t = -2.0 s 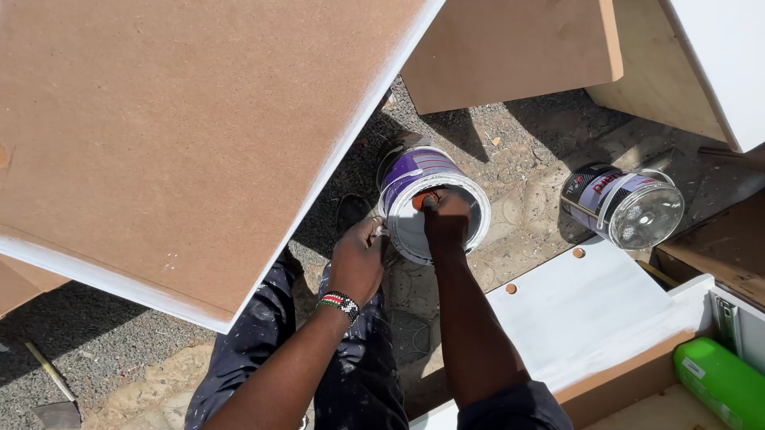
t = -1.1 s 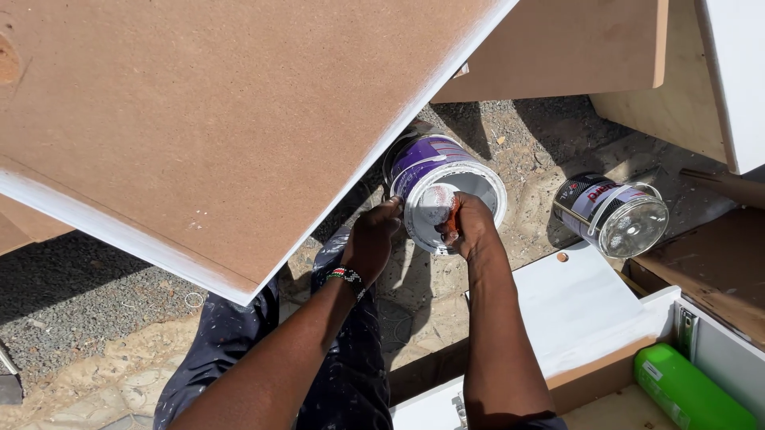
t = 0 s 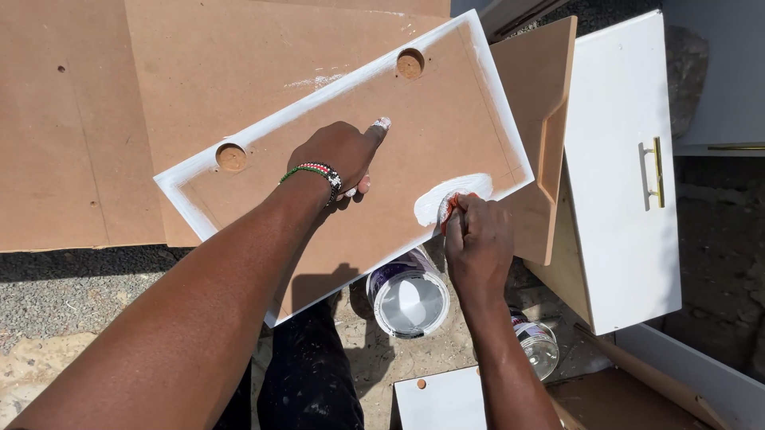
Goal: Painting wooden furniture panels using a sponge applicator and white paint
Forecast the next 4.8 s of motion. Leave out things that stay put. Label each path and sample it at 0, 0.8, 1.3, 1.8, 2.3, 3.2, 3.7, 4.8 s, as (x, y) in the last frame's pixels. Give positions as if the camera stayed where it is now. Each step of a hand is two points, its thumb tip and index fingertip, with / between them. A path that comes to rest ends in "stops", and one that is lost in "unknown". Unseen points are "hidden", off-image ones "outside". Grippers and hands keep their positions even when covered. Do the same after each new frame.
orange sponge applicator: (452, 207) (508, 168) (526, 140) (529, 130) (474, 144) (431, 159) (376, 189) (415, 283)
cabinet door panel with two hinge holes: (353, 167) (343, 152) (341, 148) (342, 159) (347, 159) (364, 162) (365, 159) (339, 204)
left hand: (380, 133)/(365, 177) (372, 121)/(352, 168) (371, 117)/(350, 168) (363, 130)/(346, 172) (353, 124)/(354, 166) (354, 124)/(357, 172) (356, 118)/(354, 168) (406, 338)/(391, 332)
right hand: (445, 215)/(445, 206) (516, 169)/(514, 158) (537, 141)/(537, 129) (524, 128)/(527, 119) (483, 148)/(483, 139) (435, 163)/(434, 159) (381, 204)/(379, 200) (419, 286)/(425, 279)

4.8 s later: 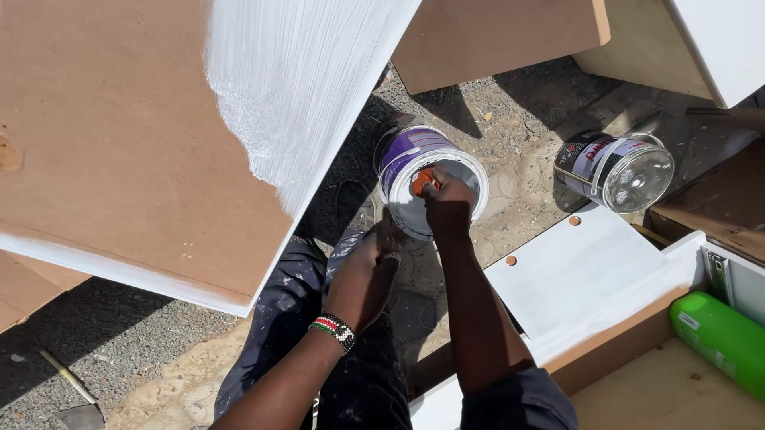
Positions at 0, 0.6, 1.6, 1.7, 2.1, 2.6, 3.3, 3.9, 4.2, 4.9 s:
orange sponge applicator: (423, 182) (425, 185) (429, 206) (441, 204) (451, 91) outside outside outside outside outside
cabinet door panel with two hinge holes: (185, 107) (185, 107) (185, 107) (185, 107) (185, 107) (205, 66) (156, 57) (150, 44) (149, 46) (129, 34)
purple can of white paint: (430, 183) (435, 183) (430, 186) (426, 186) (413, 196) stops
left hand: (404, 249)/(395, 248) (393, 217)/(382, 196) (391, 230)/(386, 202) (388, 233)/(397, 216) (208, 106)/(226, 107) outside/(134, 58) outside/(102, 40) outside/(101, 41) outside/(87, 54) outside
right hand: (429, 183)/(434, 171) (438, 184)/(431, 183) (436, 193)/(438, 201) (443, 182)/(443, 192) (478, 74)/(438, 82) outside outside outside outside outside

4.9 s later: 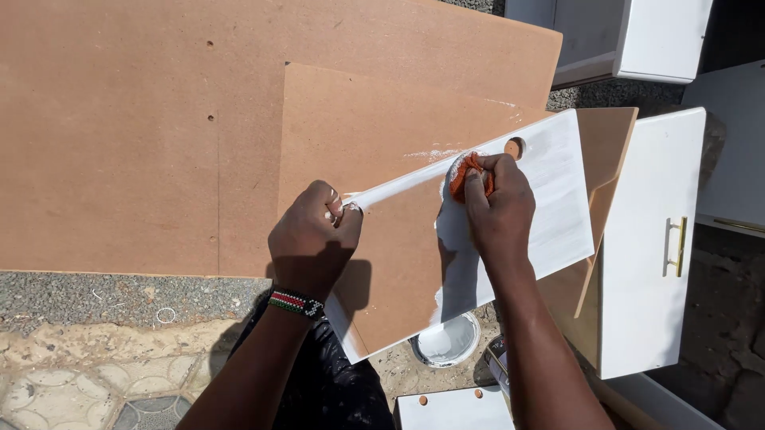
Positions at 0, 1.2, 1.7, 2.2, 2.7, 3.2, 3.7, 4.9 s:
orange sponge applicator: (467, 176) (309, 276) (266, 294) (380, 319) (492, 342) (440, 336) (434, 322) (473, 360)
cabinet door panel with two hinge holes: (445, 231) (451, 229) (450, 228) (456, 228) (459, 264) stops
purple can of white paint: (445, 339) (445, 339) (445, 339) (445, 339) (445, 339) (445, 339) (449, 331) (413, 321)
left hand: (349, 214)/(331, 219) (328, 217)/(306, 181) (334, 213)/(308, 177) (336, 190)/(314, 181) (323, 240)/(312, 244) (401, 394)/(397, 390) (417, 366)/(409, 343) (413, 397)/(421, 396)
right hand: (475, 173)/(477, 168) (313, 285)/(316, 286) (270, 288)/(273, 290) (270, 300)/(270, 298) (509, 346)/(515, 345) (443, 338)/(448, 330) (439, 324)/(434, 324) (482, 356)/(470, 353)

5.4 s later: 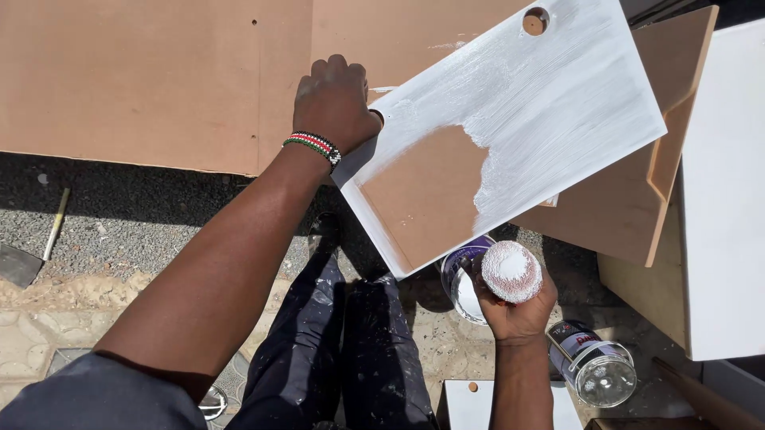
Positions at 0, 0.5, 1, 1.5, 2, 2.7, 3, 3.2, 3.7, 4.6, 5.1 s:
orange sponge applicator: (510, 272) (507, 262) (420, 218) (496, 199) (471, 183) (461, 170) (498, 144) (445, 166) (440, 145) (564, 98) (582, 40)
cabinet door panel with two hinge holes: (508, 125) (494, 126) (492, 126) (489, 120) (485, 120) (483, 126) (482, 124) (494, 124) (498, 124) (508, 134) (512, 136)
left hand: (366, 113)/(358, 100) (374, 94)/(363, 92) (394, 161)/(398, 130) (392, 138)/(394, 138) (392, 132)/(389, 137) (396, 133)/(393, 124) (388, 129)/(383, 116) (380, 75)/(369, 69) (395, 99)/(382, 79) (399, 108)/(383, 63) (396, 108)/(381, 55)
right hand: (532, 260)/(516, 247) (525, 255)/(506, 231) (416, 223)/(424, 212) (499, 205)/(501, 194) (473, 192)/(473, 178) (468, 171)/(469, 165) (508, 144)/(506, 133) (453, 166)/(455, 161) (445, 144)/(446, 140) (579, 93)/(577, 92) (602, 30)/(597, 27)

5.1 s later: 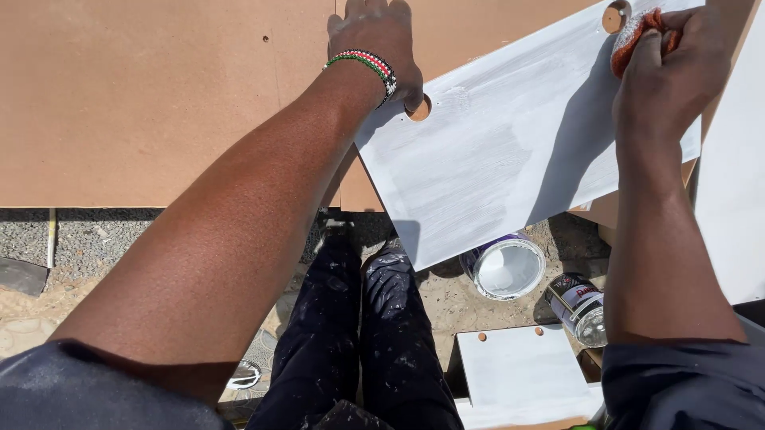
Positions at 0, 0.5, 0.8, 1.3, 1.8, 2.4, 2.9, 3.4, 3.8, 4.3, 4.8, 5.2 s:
orange sponge applicator: (639, 39) (398, 304) (512, 298) (504, 270) (496, 284) (501, 285) (557, 293) (542, 256) (522, 236) (557, 237) (528, 245) (592, 236)
cabinet door panel with two hinge holes: (535, 129) (507, 145) (411, 167) (411, 167) (411, 167) (411, 167) (411, 167) (482, 151) (499, 142) (501, 150) (526, 150) (529, 147)
purple can of white paint: (503, 264) (503, 264) (503, 264) (503, 264) (577, 297) (534, 281) (529, 282) (510, 305) stops
left hand: (413, 105)/(395, 42) (414, 129)/(395, 83) (487, 331)/(488, 329) (477, 309)/(469, 293) (476, 282)/(474, 270) (463, 276)/(462, 266) (473, 291)/(479, 289) (497, 281)/(498, 253) (509, 278)/(511, 245) (491, 268)/(491, 261) (508, 270)/(502, 252) (499, 275)/(503, 257)
right hand: (665, 29)/(661, 26) (408, 303)/(410, 285) (512, 300)/(518, 293) (502, 271)/(499, 273) (506, 283)/(510, 287) (511, 286)/(509, 286) (565, 290)/(553, 289) (552, 255)/(549, 243) (529, 246)/(530, 236) (566, 234)/(567, 225) (535, 247)/(530, 239) (602, 231)/(604, 235)

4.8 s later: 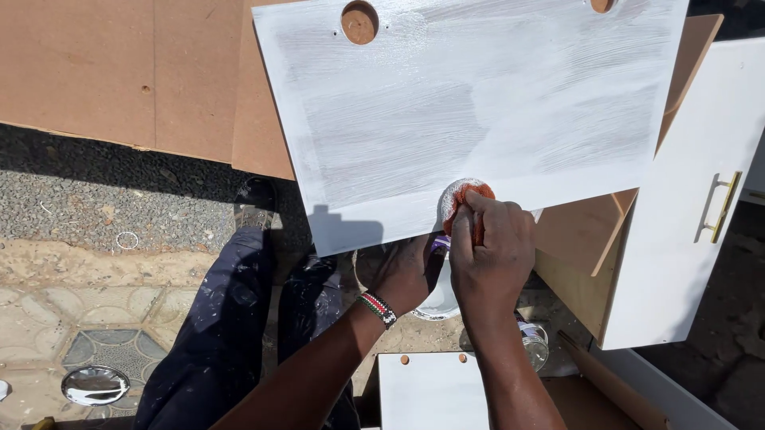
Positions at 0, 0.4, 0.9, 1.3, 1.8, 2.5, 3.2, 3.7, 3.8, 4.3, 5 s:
orange sponge applicator: (464, 205) (536, 203) (412, 199) (635, 179) (196, 248) (441, 269) (432, 278) (475, 281) (490, 280) (533, 178) (480, 116)
cabinet door panel with two hinge holes: (472, 107) (474, 97) (449, 104) (440, 105) (472, 113) (486, 156) (486, 156) (486, 156) (486, 156) (486, 156) (439, 87)
purple can of white paint: (436, 287) (436, 287) (436, 287) (436, 287) (436, 287) (436, 287) (453, 265) (451, 263) (428, 265) stops
left hand: (445, 250)/(440, 231) (433, 255)/(440, 235) (406, 242)/(423, 222) (431, 267)/(440, 227) (442, 263)/(456, 228) (408, 272)/(408, 277) (406, 264)/(411, 258) (421, 281)/(424, 276) (438, 294)/(434, 288) (448, 18)/(460, 17) outside
right hand: (472, 209)/(467, 198) (546, 198)/(548, 202) (376, 227)/(377, 212) (648, 167)/(652, 164) (226, 240)/(218, 222) (442, 270)/(448, 264) (440, 275)/(437, 275) (481, 275)/(477, 278) (498, 282)/(488, 280) (549, 183)/(537, 178) (492, 122)/(502, 109)

